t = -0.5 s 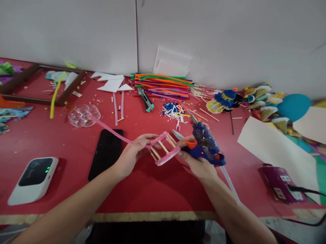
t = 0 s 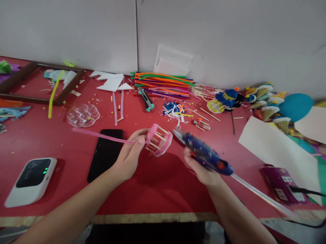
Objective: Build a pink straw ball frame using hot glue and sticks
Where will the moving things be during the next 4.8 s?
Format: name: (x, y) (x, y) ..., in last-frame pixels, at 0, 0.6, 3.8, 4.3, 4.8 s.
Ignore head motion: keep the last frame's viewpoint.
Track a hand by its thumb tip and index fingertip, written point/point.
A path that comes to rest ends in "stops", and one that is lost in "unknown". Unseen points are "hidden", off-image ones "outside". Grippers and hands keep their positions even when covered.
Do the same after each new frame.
blue hot glue gun: (205, 153) (182, 165) (191, 167) (190, 168) (190, 170)
left hand: (145, 137)/(154, 138) (146, 144)/(157, 140) (144, 142)/(154, 143) (143, 142)/(154, 143) (142, 141)/(154, 146)
right hand: (183, 158)/(183, 154) (181, 165)/(179, 163) (184, 167)/(185, 164) (184, 168)/(186, 166) unknown

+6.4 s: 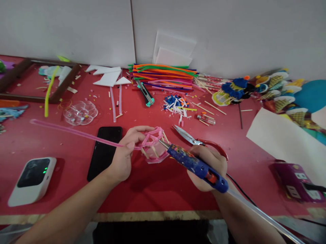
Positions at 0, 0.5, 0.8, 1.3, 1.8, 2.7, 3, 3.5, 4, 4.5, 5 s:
pink pipe-cleaner and stick frame: (155, 144) (155, 144) (156, 139) (155, 146) (153, 145) (154, 139) (153, 136) (152, 136) (146, 133) (152, 137) (161, 148)
blue hot glue gun: (196, 167) (199, 163) (190, 141) (175, 149) (177, 147) stops
left hand: (137, 139)/(152, 149) (138, 140)/(152, 152) (140, 142)/(149, 141) (145, 137)/(150, 139) (144, 148)/(151, 147) (153, 151)/(154, 150) (156, 147)/(154, 146) (154, 146)/(153, 145) (152, 142)/(149, 143) (156, 147)/(155, 148) (159, 160)/(157, 160)
right hand: (190, 165)/(191, 164) (192, 162)/(193, 161) (192, 149)/(190, 144) (189, 152)/(180, 143) (191, 149)/(186, 152) (187, 152)/(180, 152) (187, 181)/(179, 187) (175, 157)/(171, 152) (167, 189)/(168, 191) (171, 159)/(163, 154) (175, 157)/(175, 158)

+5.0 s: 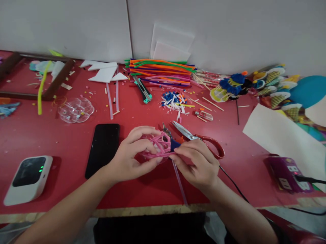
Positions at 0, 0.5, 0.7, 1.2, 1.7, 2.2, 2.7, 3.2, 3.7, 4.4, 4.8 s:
pink pipe-cleaner and stick frame: (158, 145) (159, 152) (158, 155) (157, 155) (158, 156) (158, 162) (158, 165) (156, 168) (154, 171) (164, 145) (155, 138)
left hand: (157, 157)/(155, 157) (157, 159)/(152, 159) (156, 161)/(152, 160) (155, 158)/(149, 159) (156, 162)/(152, 161) (158, 169)/(151, 167) (156, 169)/(148, 167) (155, 176)/(144, 170) (155, 171)/(143, 167) (165, 168)/(154, 120) (163, 154)/(149, 122)
right hand: (173, 154)/(173, 154) (177, 155)/(174, 155) (177, 154)/(174, 153) (180, 156)/(179, 156) (182, 153)/(181, 154) (178, 154)/(175, 155) (181, 158)/(178, 159) (171, 161)/(169, 150) (168, 174)/(161, 153) (180, 154)/(179, 141) (178, 147)/(182, 144)

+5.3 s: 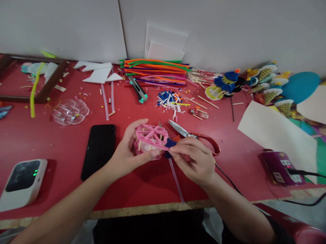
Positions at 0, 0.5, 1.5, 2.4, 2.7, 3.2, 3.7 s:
pink pipe-cleaner and stick frame: (151, 140) (152, 142) (155, 148) (159, 148) (158, 146) (160, 137) (158, 137)
left hand: (158, 153)/(148, 123) (159, 153)/(149, 125) (157, 162)/(153, 130) (156, 161)/(160, 129) (155, 157)/(151, 119) (152, 151)/(154, 147) (147, 145)/(153, 144)
right hand: (173, 150)/(170, 153) (180, 151)/(171, 157) (173, 154)/(173, 141) (173, 151)/(172, 142) (173, 149)/(167, 146) (174, 146)/(169, 143) (170, 149)/(165, 149)

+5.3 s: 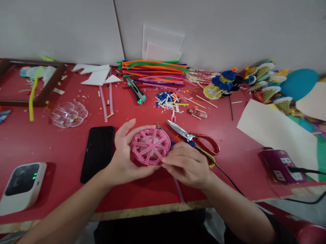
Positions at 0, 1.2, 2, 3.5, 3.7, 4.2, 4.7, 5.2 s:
pink pipe-cleaner and stick frame: (151, 146) (149, 150) (169, 139) (152, 138) (153, 137) (155, 137) stops
left hand: (159, 165)/(142, 124) (156, 171)/(131, 129) (134, 129)/(133, 123) (155, 150)/(149, 126) (155, 150)/(150, 126) (156, 150)/(152, 131) (157, 153)/(154, 133) (159, 153)/(154, 134)
right hand: (164, 163)/(160, 165) (165, 165)/(170, 139) (173, 155)/(188, 128) (169, 163)/(164, 150) (165, 159)/(167, 155) (169, 155)/(164, 157) (165, 156)/(162, 154) (169, 149)/(162, 149)

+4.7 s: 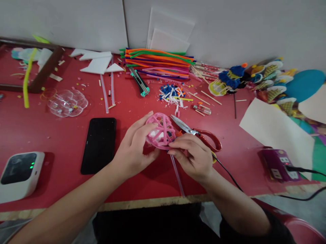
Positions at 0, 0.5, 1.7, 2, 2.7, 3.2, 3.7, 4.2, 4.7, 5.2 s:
pink pipe-cleaner and stick frame: (160, 131) (160, 132) (158, 137) (157, 137) (157, 139) (145, 124) (139, 117) (142, 116) (144, 119) (141, 119)
blue hot glue gun: (172, 144) (172, 144) (172, 144) (172, 144) (172, 144) (171, 139) (173, 139) (181, 135) (184, 141) (212, 116)
left hand: (159, 147)/(159, 125) (162, 147)/(158, 127) (150, 144)/(157, 141) (150, 143)/(156, 141) (151, 147)/(159, 145) (127, 116)/(133, 116) (136, 124)/(140, 121) (141, 130)/(145, 127) (143, 133)/(148, 129) (142, 132)/(144, 128)
right hand: (169, 150)/(166, 147) (173, 143)/(166, 142) (173, 146)/(168, 143) (174, 144)/(170, 145) (176, 144)/(184, 133) (171, 145)/(173, 133) (184, 144)/(175, 136) (184, 143)/(180, 132) (185, 149)/(181, 146) (203, 137)/(204, 123)

